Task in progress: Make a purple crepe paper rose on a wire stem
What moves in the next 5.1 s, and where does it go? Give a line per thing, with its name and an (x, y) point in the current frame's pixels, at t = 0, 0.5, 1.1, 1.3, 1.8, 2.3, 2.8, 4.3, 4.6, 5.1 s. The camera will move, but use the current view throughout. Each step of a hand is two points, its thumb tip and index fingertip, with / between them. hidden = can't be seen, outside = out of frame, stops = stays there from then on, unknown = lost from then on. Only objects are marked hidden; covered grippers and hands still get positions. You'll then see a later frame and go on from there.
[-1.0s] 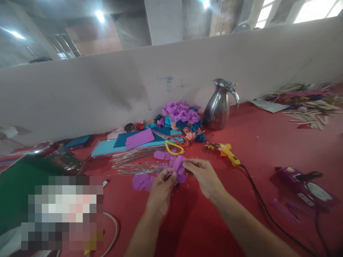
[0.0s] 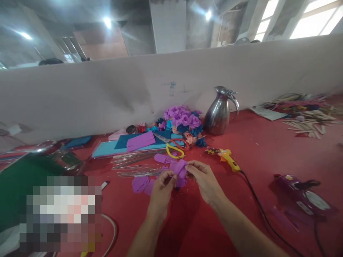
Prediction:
right hand: (185, 166)/(184, 169) (188, 164)/(187, 167) (178, 175)/(174, 172) (177, 175)/(173, 172) (179, 173)/(177, 169) (184, 174)/(179, 168) (183, 176)/(177, 176) (183, 173)/(180, 172) (183, 172)/(180, 172) (183, 172)/(183, 174)

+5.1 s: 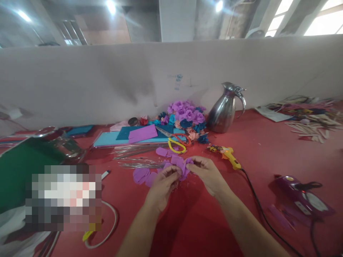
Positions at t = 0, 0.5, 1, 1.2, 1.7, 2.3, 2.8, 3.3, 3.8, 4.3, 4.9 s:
left hand: (184, 172)/(181, 173) (180, 168)/(177, 171) (180, 168)/(177, 171) (180, 168)/(178, 170) (177, 169)/(177, 168) (177, 167)/(177, 169) (175, 168)/(173, 170) (178, 169)/(176, 170) (178, 169)/(177, 167) (180, 169)/(180, 168) (181, 170)/(179, 170)
right hand: (186, 166)/(185, 167) (182, 169)/(183, 171) (181, 170)/(184, 173) (180, 169)/(182, 172) (184, 170)/(178, 169) (184, 169)/(178, 170) (182, 166)/(183, 165) (178, 168)/(177, 168) (179, 168)/(179, 166) (179, 167)/(181, 168) (178, 169)/(179, 171)

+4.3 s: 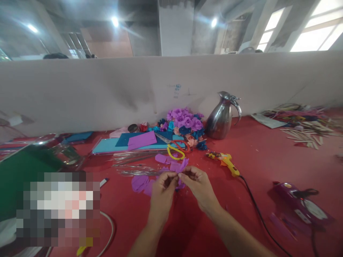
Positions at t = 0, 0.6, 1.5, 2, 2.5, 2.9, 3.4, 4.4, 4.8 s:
purple crepe paper rose on wire stem: (179, 168) (178, 169) (179, 171) (168, 168) (162, 165) stops
scissors with yellow and red handles: (173, 146) (173, 146) (173, 146) (173, 146) (171, 144) (202, 184) (205, 188) (207, 184) (178, 153)
left hand: (180, 177)/(180, 176) (180, 177)/(178, 178) (175, 177)/(174, 176) (165, 172)/(163, 171) (159, 170)/(158, 169) stops
right hand: (179, 175)/(180, 175) (178, 176)/(179, 179) (188, 171)/(186, 172) (183, 151)/(180, 149) (176, 151)/(176, 136) (207, 194)/(204, 174) (209, 198)/(208, 180) (212, 195)/(208, 178) (180, 156)/(181, 149)

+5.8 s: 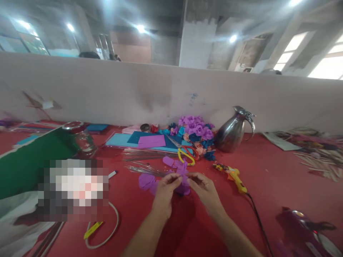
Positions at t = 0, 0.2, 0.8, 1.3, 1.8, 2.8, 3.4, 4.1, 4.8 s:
purple crepe paper rose on wire stem: (182, 172) (186, 174) (191, 174) (188, 174) (188, 175) (172, 164) (164, 159) (177, 167) (184, 173)
purple crepe paper petal: hidden hidden hidden hidden hidden (186, 187) (182, 186) (188, 173) (195, 188)
left hand: (184, 179)/(182, 177) (185, 180)/(185, 178) (188, 180)/(189, 178) (191, 182)/(188, 181) (191, 184)/(186, 182) (176, 171)/(172, 172) (168, 165)/(164, 168) (179, 174)/(174, 176) (182, 182)/(181, 180)
right hand: (187, 179)/(186, 177) (187, 180)/(185, 179) (190, 178)/(188, 181) (189, 180)/(188, 184) (188, 181)/(187, 183) (194, 182)/(188, 181) (191, 184)/(188, 185) (192, 175)/(194, 177) (231, 177)/(229, 174)

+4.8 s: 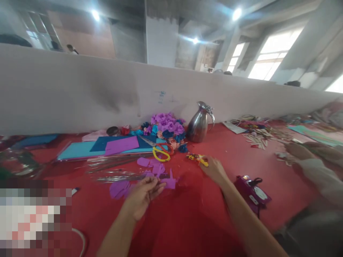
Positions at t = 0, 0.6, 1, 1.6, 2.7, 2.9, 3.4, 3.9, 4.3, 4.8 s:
purple crepe paper rose on wire stem: (159, 171) (170, 179) (171, 180) (171, 180) (171, 180) (171, 180) (162, 173) (153, 171) (157, 169) (159, 168)
purple crepe paper petal: (169, 183) (176, 198) (176, 198) (176, 198) (176, 198) (176, 198) (167, 183) (160, 168) (164, 166) (166, 165)
yellow hot glue gun: (203, 161) (217, 160) (208, 192) (200, 193) (200, 186) (203, 178) (197, 165) (203, 163) stops
left hand: (157, 181)/(156, 180) (169, 190)/(165, 191) (169, 190)/(166, 191) (170, 190)/(166, 190) (169, 190)/(167, 192) (170, 190)/(167, 192) (163, 179)/(159, 183) (155, 175)/(153, 177) (161, 176)/(158, 176) (162, 176)/(160, 177)
right hand: (200, 165)/(199, 162) (214, 167)/(213, 166) (210, 202)/(207, 196) (204, 203)/(200, 196) (203, 195)/(199, 188) (203, 184)/(202, 183) (193, 167)/(191, 164) (167, 166)/(165, 172) (168, 164)/(168, 172) (169, 164)/(168, 172)

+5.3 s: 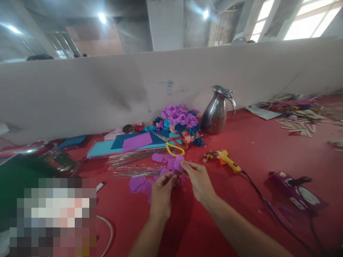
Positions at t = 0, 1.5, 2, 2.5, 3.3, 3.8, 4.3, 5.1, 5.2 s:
purple crepe paper petal: (178, 163) (176, 165) (173, 165) (173, 167) (177, 166) stops
left hand: (179, 175)/(176, 175) (175, 175)/(173, 173) (174, 175)/(173, 173) (172, 175)/(172, 172) (169, 176)/(171, 174) (168, 176)/(171, 173) (169, 176)/(173, 174) (172, 175)/(173, 170) (173, 175)/(175, 170)
right hand: (181, 162)/(181, 171) (177, 167)/(173, 171) (175, 174)/(173, 171) (173, 175)/(173, 171) (173, 174)/(171, 171) (172, 175)/(170, 169) (173, 175)/(171, 171) (173, 173)/(174, 172) (173, 174)/(174, 173)

